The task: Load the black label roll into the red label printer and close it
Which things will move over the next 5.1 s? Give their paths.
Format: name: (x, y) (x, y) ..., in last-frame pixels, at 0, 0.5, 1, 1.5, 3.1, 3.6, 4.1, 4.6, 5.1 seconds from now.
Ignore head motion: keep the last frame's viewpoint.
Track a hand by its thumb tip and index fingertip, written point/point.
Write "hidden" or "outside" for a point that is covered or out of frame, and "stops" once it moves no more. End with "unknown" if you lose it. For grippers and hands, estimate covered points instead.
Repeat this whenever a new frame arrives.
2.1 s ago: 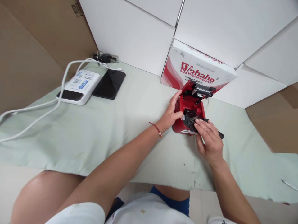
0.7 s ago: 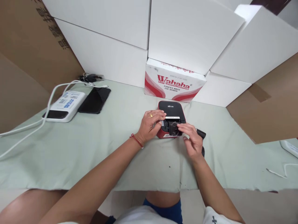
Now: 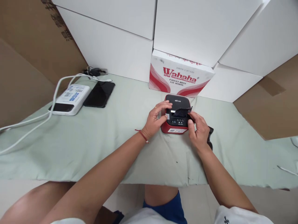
black label roll: (182, 113) (177, 150) stops
black label roll: (210, 136) (210, 136) (210, 136) hidden (207, 135) (185, 119) (181, 124) stops
left hand: (167, 116)/(171, 108) (167, 114)/(161, 94) (166, 112)/(166, 97) (163, 114)/(165, 104) (169, 114)/(167, 108) (168, 114)/(167, 108) (168, 114)/(167, 108) (168, 114)/(167, 108) (166, 113)/(174, 114)
right hand: (189, 121)/(187, 112) (196, 118)/(190, 111) (195, 118)/(186, 113) (191, 120)/(187, 119) (202, 126)/(205, 123) (185, 113)/(182, 110) (179, 113)/(174, 117) (192, 99)/(187, 97) (189, 115)/(182, 116)

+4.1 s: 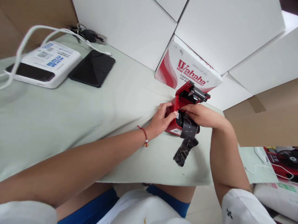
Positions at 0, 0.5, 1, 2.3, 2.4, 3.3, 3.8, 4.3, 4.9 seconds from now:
black label roll: (184, 151) (184, 151) (184, 151) (184, 151) (184, 151) (184, 151) (200, 149) (186, 116) (184, 119)
black label roll: (189, 125) (190, 125) (190, 125) (188, 126) (191, 125) (205, 147) (203, 157) stops
left hand: (176, 112)/(173, 105) (175, 112)/(173, 105) (176, 111)/(182, 113) (176, 115)/(175, 97) (177, 115)/(176, 100) (177, 114)/(175, 102) stops
right hand: (186, 113)/(179, 116) (207, 103)/(198, 99) (199, 118)/(188, 116) (196, 123)/(189, 123) (196, 113)/(190, 113) (208, 139)/(208, 137) (200, 146)/(194, 141) (184, 111)/(181, 111) (188, 128)/(183, 120)

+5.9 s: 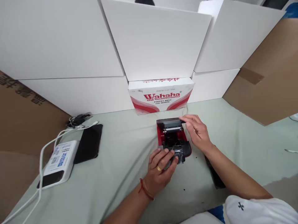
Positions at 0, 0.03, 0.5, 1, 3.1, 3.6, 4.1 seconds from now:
black label roll: (177, 151) (177, 151) (192, 167) stops
black label roll: (216, 175) (216, 175) (216, 175) (216, 175) (222, 168) (178, 150) (181, 149)
left hand: (170, 161)/(178, 159) (169, 161)/(178, 160) (154, 147)/(159, 134) (159, 147)/(147, 128) (162, 145)/(158, 128) stops
right hand: (184, 124)/(177, 119) (185, 126)/(177, 122) (187, 140)/(178, 139) (187, 133)/(181, 126) (207, 153)/(203, 144) (175, 135)/(171, 135) (175, 118)/(173, 114)

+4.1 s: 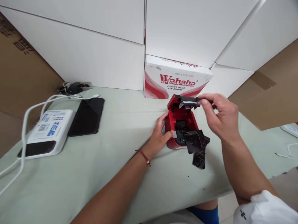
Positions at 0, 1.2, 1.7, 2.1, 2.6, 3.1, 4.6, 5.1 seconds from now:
black label roll: (200, 157) (200, 157) (200, 157) (200, 157) (201, 154) hidden (183, 137) (183, 137)
black label roll: (190, 138) (188, 140) (189, 133) (217, 142) (216, 168) stops
left hand: (174, 130)/(168, 114) (176, 133)/(168, 109) (176, 132)/(169, 113) (176, 131)/(169, 113) (175, 131)/(169, 113) (176, 131)/(169, 113) (175, 131)/(171, 112) (174, 127)/(177, 115)
right hand: (198, 103)/(193, 99) (195, 148)/(190, 146) (182, 125)/(179, 123) (221, 130)/(217, 126) (202, 141)/(198, 138) unknown

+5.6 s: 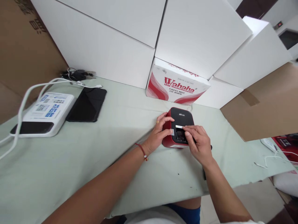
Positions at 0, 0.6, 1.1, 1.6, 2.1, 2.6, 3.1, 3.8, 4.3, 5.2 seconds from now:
black label roll: (181, 135) (180, 133) (181, 130) (186, 147) (191, 164) stops
black label roll: (205, 172) (205, 172) (205, 172) (205, 172) (205, 160) (185, 135) (186, 137) (188, 135) (188, 135) (185, 133)
left hand: (172, 131)/(174, 120) (172, 131)/(171, 111) (173, 131)/(172, 114) (172, 130)/(172, 114) (172, 130)/(172, 114) (173, 130)/(172, 114) (173, 130)/(171, 113) (174, 128)/(175, 113) (172, 130)/(174, 115) (174, 130)/(172, 113)
right hand: (187, 133)/(181, 130) (193, 139)/(187, 136) (182, 126)/(178, 122) unknown

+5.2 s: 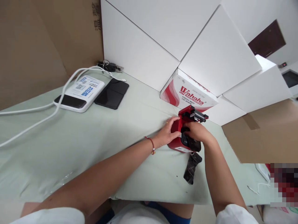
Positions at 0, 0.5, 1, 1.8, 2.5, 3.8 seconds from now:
black label roll: (191, 168) (191, 168) (190, 154) (187, 133) (189, 138) (190, 142)
black label roll: (191, 139) (213, 167) (206, 181) stops
left hand: (180, 134)/(180, 119) (179, 134)/(180, 119) (179, 134)/(180, 119) (180, 134)/(180, 119) (184, 145)/(191, 135) (179, 133)/(183, 121)
right hand: (185, 133)/(182, 129) (218, 157)/(218, 156) unknown

